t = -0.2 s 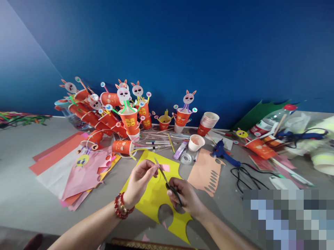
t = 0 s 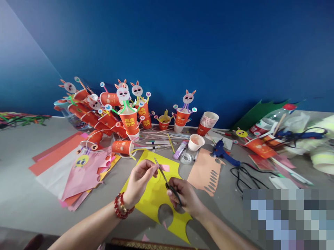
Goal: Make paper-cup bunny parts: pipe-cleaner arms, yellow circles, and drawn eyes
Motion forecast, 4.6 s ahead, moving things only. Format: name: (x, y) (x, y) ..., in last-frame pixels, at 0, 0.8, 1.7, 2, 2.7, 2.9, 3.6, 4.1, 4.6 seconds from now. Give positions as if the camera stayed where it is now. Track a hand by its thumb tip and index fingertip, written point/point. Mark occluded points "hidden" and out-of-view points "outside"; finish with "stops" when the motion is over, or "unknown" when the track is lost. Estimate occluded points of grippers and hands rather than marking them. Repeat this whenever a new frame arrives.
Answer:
black-handled scissors: (168, 184) (170, 181) (178, 174) (183, 173) (167, 184) stops
small pink paper cutout: (157, 166) (157, 161) (170, 185) (172, 182) (159, 169) stops
left hand: (156, 165)/(156, 171) (153, 163)/(152, 168) (171, 184)/(167, 190) (170, 181)/(167, 185) (159, 167)/(159, 173) (159, 167)/(158, 174) (159, 167)/(159, 173) (158, 166)/(157, 171) (157, 165)/(157, 170)
right hand: (167, 192)/(175, 193) (167, 187)/(176, 190) (170, 186)/(174, 179) (170, 182)/(176, 176) (164, 193)/(171, 192) (164, 193)/(173, 193) stops

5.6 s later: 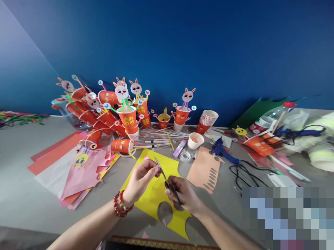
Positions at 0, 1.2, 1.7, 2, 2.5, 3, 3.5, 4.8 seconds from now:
black-handled scissors: (166, 182) (167, 182) (176, 172) (183, 171) (179, 172) (177, 176) (176, 175) (166, 183)
small pink paper cutout: (159, 167) (158, 166) (158, 166) (160, 168) (166, 177) (169, 180) (167, 178) (158, 167)
left hand: (159, 166)/(159, 172) (157, 165)/(157, 170) (158, 165)/(158, 170) (159, 166)/(158, 171) (164, 176)/(165, 182) (167, 179)/(167, 182) (167, 176)/(164, 180) (159, 167)/(156, 171)
right hand: (164, 191)/(174, 191) (163, 189)/(175, 191) (171, 177)/(179, 178) (176, 175)/(184, 176) (166, 180)/(173, 175) (170, 183)/(174, 177) (165, 183)/(171, 177) (160, 193)/(172, 190)

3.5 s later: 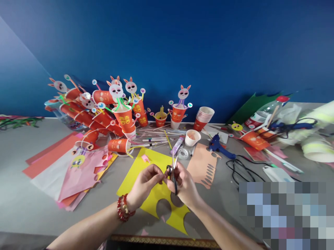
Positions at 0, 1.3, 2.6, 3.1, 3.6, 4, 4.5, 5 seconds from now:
black-handled scissors: (173, 172) (160, 178) (178, 170) (198, 178) (198, 182) (197, 181) (198, 183) (202, 188)
small pink paper cutout: (164, 176) (155, 165) (158, 170) (163, 175) stops
left hand: (164, 173)/(162, 177) (156, 165)/(154, 169) (160, 168)/(157, 172) (163, 171)/(160, 172) (164, 173)/(161, 175) (165, 174)/(162, 176) (167, 177)/(163, 178) (162, 175)/(162, 177)
right hand: (163, 180)/(169, 174) (158, 190)/(169, 187) (181, 174)/(188, 176) (204, 182)/(207, 180) (206, 187)/(205, 180) (205, 183)/(204, 179) (180, 178)/(182, 181) (167, 173)/(171, 178)

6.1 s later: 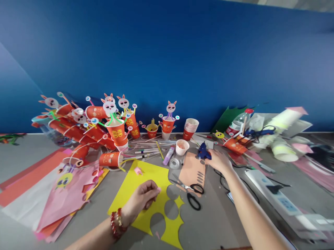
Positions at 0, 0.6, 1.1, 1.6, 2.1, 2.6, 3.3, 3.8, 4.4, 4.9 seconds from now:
small pink paper cutout: (159, 190) (158, 188) (158, 189) (154, 183) (152, 182) (160, 195) (139, 167) (141, 168) (144, 171) (143, 171)
left hand: (161, 187)/(155, 193) (160, 186)/(156, 192) (160, 187)/(155, 192) (155, 182)/(151, 185) (155, 180)/(150, 183) (163, 193)/(157, 197) (140, 166)/(138, 171) (142, 167)/(140, 172) (145, 171)/(144, 174) (145, 170)/(142, 174)
right hand: (207, 158)/(207, 152) (208, 157)/(207, 152) (209, 157)/(208, 152) (208, 156)/(206, 150) (173, 175)/(170, 175) (166, 184)/(165, 186) (153, 210)/(147, 190) (153, 208)/(151, 193) (169, 176)/(167, 175) (179, 171)/(175, 170)

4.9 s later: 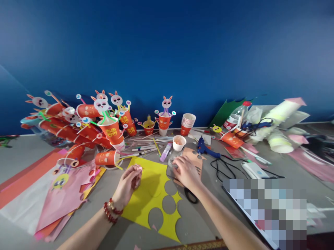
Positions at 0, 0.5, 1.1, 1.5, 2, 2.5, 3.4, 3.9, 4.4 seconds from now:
small pink paper cutout: (140, 169) (147, 175) (147, 175) (151, 184) (152, 186) (154, 187) (150, 185) (147, 178) (149, 190)
red paper cup with yellow pipe cleaners: (107, 158) (107, 158) (107, 158) (107, 158) (116, 154) (132, 147) (125, 149) stops
thin white tape roll: hidden hidden hidden (107, 166) (107, 166) (109, 162) (145, 157) (159, 171) (153, 173)
left hand: (141, 168)/(139, 172) (149, 174)/(144, 181) (148, 175)/(144, 180) (152, 182)/(148, 185) (155, 185)/(149, 190) (156, 186)/(150, 191) (152, 182)/(147, 187) (146, 178)/(145, 180) (148, 191)/(151, 194)
right hand: (176, 167)/(173, 166) (174, 166)/(173, 165) (171, 166)/(168, 162) (126, 159)/(122, 157) (126, 149)/(121, 147) (116, 167)/(117, 165) (156, 158)/(156, 161) (161, 183)/(158, 185) (168, 179)/(165, 168)

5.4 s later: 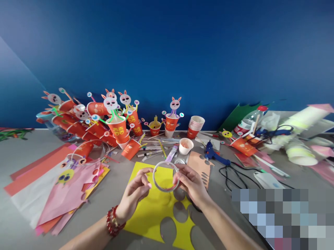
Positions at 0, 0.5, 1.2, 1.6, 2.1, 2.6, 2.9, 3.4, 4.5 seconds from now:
thin white tape roll: (165, 176) (168, 175) (165, 180) (156, 171) (158, 174) (158, 174) (158, 174) (160, 178) (120, 177)
left hand: (149, 184)/(147, 189) (146, 178)/(142, 183) (162, 192)/(164, 193) (156, 183)/(158, 186) (158, 185)/(159, 188) (158, 185)/(156, 189) (157, 187)/(155, 189) (158, 188)/(154, 193) (138, 172)/(141, 175)
right hand: (177, 173)/(173, 168) (178, 167)/(174, 163) (174, 169)/(170, 167) (168, 186)/(165, 177) (167, 184)/(167, 188) (167, 187)/(164, 191) (167, 190)/(162, 193) (166, 192)/(161, 194) (171, 182)/(172, 184)

